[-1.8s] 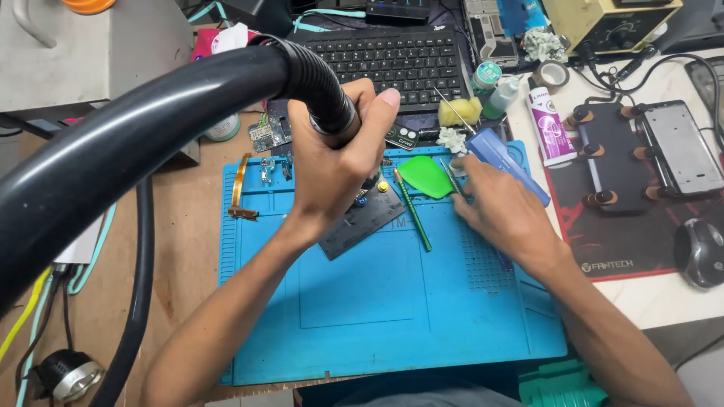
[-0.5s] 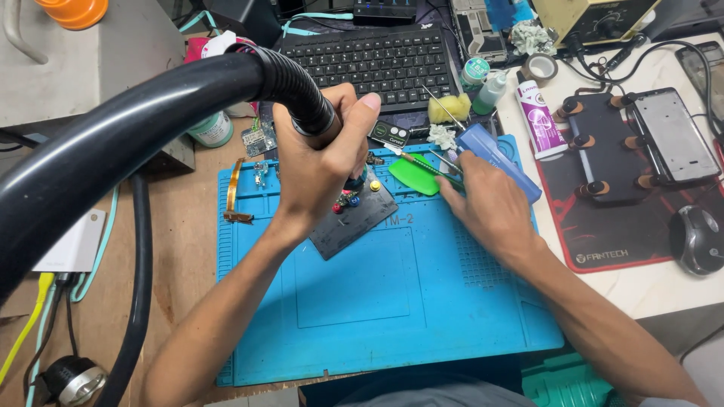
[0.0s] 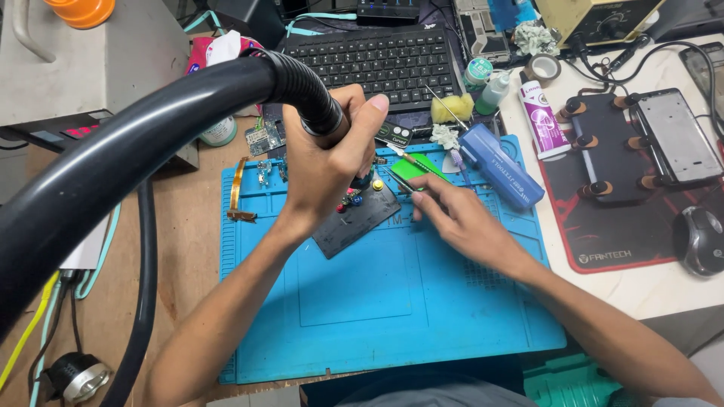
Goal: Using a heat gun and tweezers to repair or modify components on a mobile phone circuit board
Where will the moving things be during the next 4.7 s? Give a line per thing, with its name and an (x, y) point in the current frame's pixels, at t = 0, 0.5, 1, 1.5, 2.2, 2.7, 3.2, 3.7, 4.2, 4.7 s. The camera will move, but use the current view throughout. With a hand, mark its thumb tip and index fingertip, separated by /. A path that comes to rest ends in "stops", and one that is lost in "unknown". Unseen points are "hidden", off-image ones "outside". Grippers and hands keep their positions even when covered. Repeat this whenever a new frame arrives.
metal tweezers: (409, 188) (400, 194) (398, 198) stops
left hand: (384, 97)/(364, 154) (386, 99)/(365, 151) (382, 98)/(361, 150) (379, 98)/(362, 153) (381, 103)/(362, 156) (377, 99)/(361, 153) stops
right hand: (420, 193)/(403, 187) (416, 191)/(410, 210) (410, 196)/(413, 220) stops

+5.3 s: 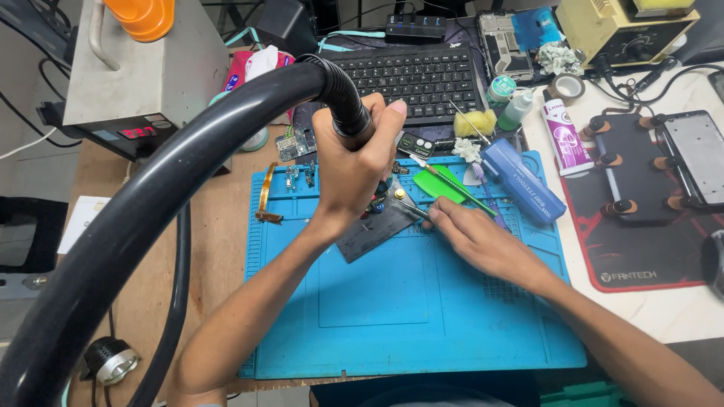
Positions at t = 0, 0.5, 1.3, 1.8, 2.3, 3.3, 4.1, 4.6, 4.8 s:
right hand: (428, 204)/(433, 232) (428, 204)/(432, 232) (430, 210)/(439, 237) (426, 206)/(436, 234) (426, 206)/(430, 231) (423, 208)/(427, 232) (429, 214)/(434, 233) (431, 215)/(432, 225) (434, 218)/(432, 217)

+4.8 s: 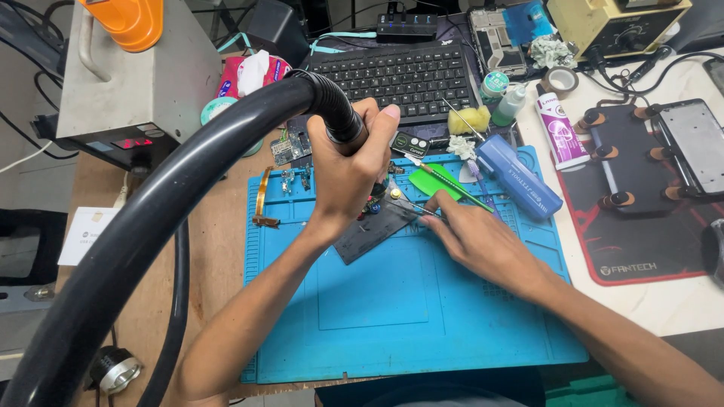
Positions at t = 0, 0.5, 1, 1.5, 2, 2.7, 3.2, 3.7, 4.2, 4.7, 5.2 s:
right hand: (430, 218)/(428, 217) (426, 227)/(431, 221) (419, 228)/(425, 228) (431, 216)/(429, 229) (426, 220)/(424, 228) stops

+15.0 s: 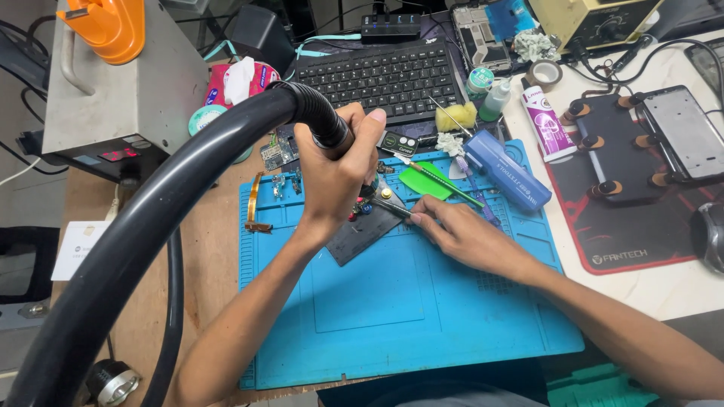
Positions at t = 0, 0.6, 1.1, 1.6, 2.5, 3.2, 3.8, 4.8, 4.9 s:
metal tweezers: (397, 209) (398, 209) (397, 209) (397, 209) (396, 212) (396, 211) (398, 213) (416, 213) (415, 209)
right hand: (417, 214)/(419, 229) (416, 214)/(416, 228) (415, 215)/(417, 230) (415, 217)/(416, 229) (414, 221)/(414, 232) (415, 222)/(414, 232) (416, 220)/(417, 230) (424, 226)/(432, 225) (425, 221)/(434, 220)

